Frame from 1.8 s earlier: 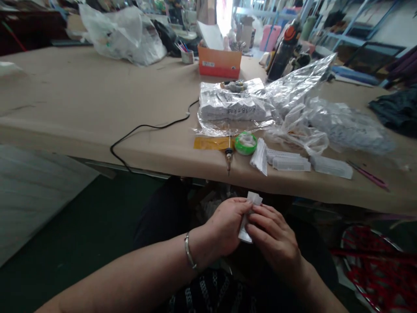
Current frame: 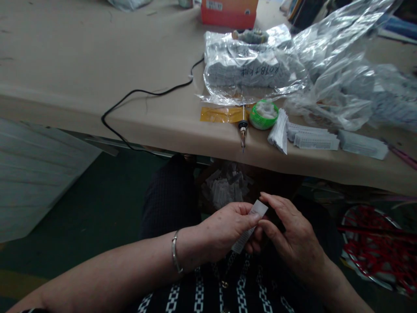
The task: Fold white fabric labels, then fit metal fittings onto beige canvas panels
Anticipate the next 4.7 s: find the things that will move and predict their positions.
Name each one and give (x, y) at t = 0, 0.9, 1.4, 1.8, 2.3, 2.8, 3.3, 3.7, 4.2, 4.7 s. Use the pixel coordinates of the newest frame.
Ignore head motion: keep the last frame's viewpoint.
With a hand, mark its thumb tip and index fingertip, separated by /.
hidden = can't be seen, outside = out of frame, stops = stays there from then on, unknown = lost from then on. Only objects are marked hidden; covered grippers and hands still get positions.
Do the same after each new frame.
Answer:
white fabric label: (251, 225) hidden hidden hidden (238, 172) (240, 161) (241, 158) (240, 166) (233, 170) hidden
white fabric label: hidden hidden hidden hidden hidden hidden hidden hidden (282, 142) (285, 163)

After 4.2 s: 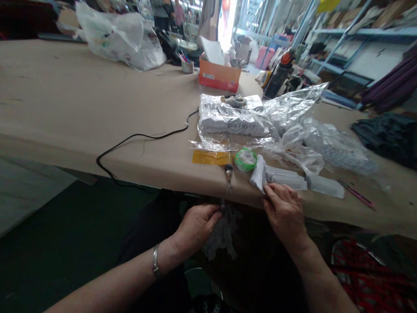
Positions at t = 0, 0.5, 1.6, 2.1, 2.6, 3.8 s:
white fabric label: (263, 183) (267, 204) (258, 222) (251, 233) (244, 244) (253, 241)
left hand: (220, 214)/(226, 212) (262, 211)/(264, 219) (270, 219)/(268, 222) unknown
right hand: (266, 197)/(265, 185) (271, 221)/(266, 218) (268, 242)/(258, 238) unknown

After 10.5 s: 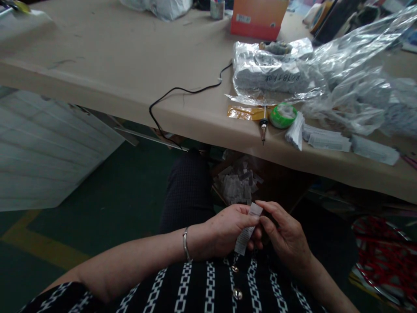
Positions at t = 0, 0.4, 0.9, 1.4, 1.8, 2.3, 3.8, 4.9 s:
white fabric label: (248, 228) (248, 228) (253, 230) (248, 217) (248, 208) (251, 185) (259, 148) hidden
left hand: (268, 220)/(265, 228) (268, 220)/(264, 227) (273, 226)/(271, 235) (268, 211)/(260, 223) (264, 206)/(259, 218) (258, 188)/(256, 198) (257, 145)/(258, 152) (260, 173)/(262, 179)
right hand: (262, 218)/(255, 204) (261, 216)/(254, 200) (267, 223)/(255, 221) (260, 212)/(256, 192) (259, 200)/(257, 194) (255, 180)/(256, 185) (263, 147)/(260, 151) (305, 153)/(299, 149)

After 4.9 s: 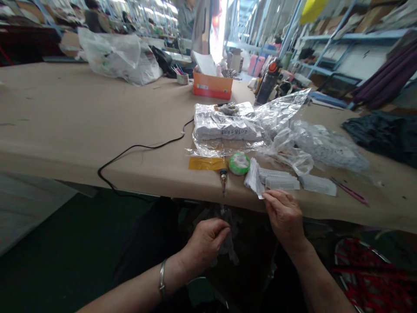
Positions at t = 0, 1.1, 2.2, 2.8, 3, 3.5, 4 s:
white fabric label: (260, 189) (250, 229) (250, 232) (252, 236) (255, 238) (247, 238) (248, 283)
white fabric label: hidden hidden hidden (322, 198) (269, 227) hidden hidden
left hand: (230, 229)/(233, 235) (256, 217)/(260, 221) (259, 221)/(260, 223) (258, 224)/(262, 228) (261, 226)/(266, 228) (258, 224)/(258, 231) (262, 266)/(265, 281)
right hand: (267, 200)/(262, 195) (284, 201)/(280, 198) (294, 213)/(301, 195) (321, 210)/(317, 206) (279, 238)/(272, 236) (255, 251)/(244, 249) (265, 283)/(247, 254)

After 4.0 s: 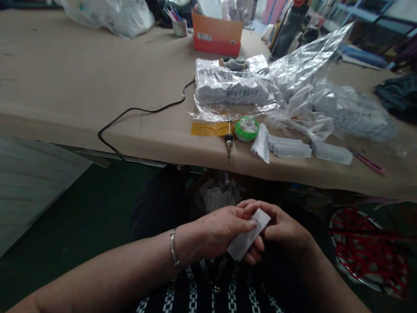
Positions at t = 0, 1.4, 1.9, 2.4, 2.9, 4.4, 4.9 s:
white fabric label: (249, 235) (232, 228) (225, 190) (226, 169) (227, 167) hidden hidden
left hand: (263, 222)/(265, 233) (243, 221)/(244, 233) (227, 191)/(233, 192) (223, 164)/(227, 171) (224, 162)/(227, 169) unknown
right hand: (265, 234)/(249, 212) (243, 216)/(243, 216) (229, 186)/(233, 192) (228, 165)/(228, 170) (229, 164)/(229, 167) unknown

